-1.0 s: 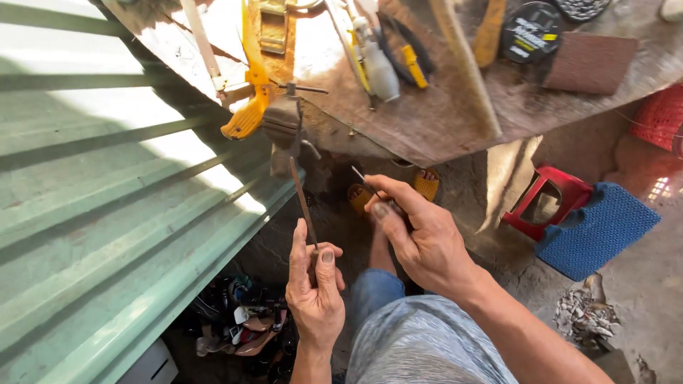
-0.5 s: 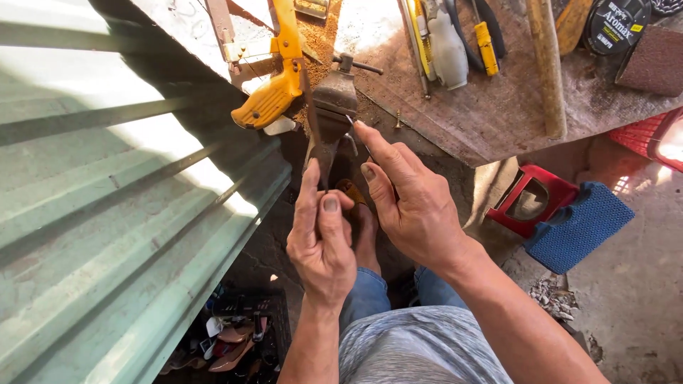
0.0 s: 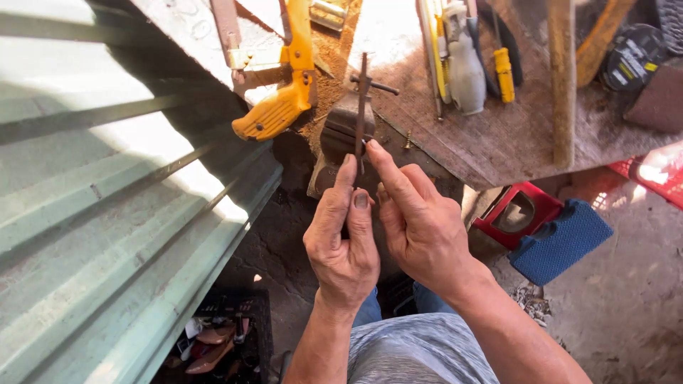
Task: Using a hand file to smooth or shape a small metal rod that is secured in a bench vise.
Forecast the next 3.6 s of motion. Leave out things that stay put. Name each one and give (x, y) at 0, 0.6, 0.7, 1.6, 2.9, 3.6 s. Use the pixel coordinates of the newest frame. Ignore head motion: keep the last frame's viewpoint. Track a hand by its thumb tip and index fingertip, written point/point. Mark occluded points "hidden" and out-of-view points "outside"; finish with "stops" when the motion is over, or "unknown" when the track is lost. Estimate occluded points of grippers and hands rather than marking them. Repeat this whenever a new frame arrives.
thin rusty hand file: (361, 117) (353, 149) (352, 138) (352, 138) (327, 145) (492, 117)
small metal rod with shiny tip: (365, 146) (362, 157) (361, 156) (360, 155) (367, 155) (473, 277)
left hand: (360, 199)/(349, 165) (370, 223)/(353, 192) (368, 209)/(351, 179) (364, 211)/(346, 182) (343, 222)/(324, 190) (477, 213)/(470, 180)
right hand: (383, 193)/(379, 148) (376, 200)/(372, 151) (377, 198)/(371, 151) (375, 197)/(371, 150) (387, 197)/(382, 154) (475, 294)/(476, 277)

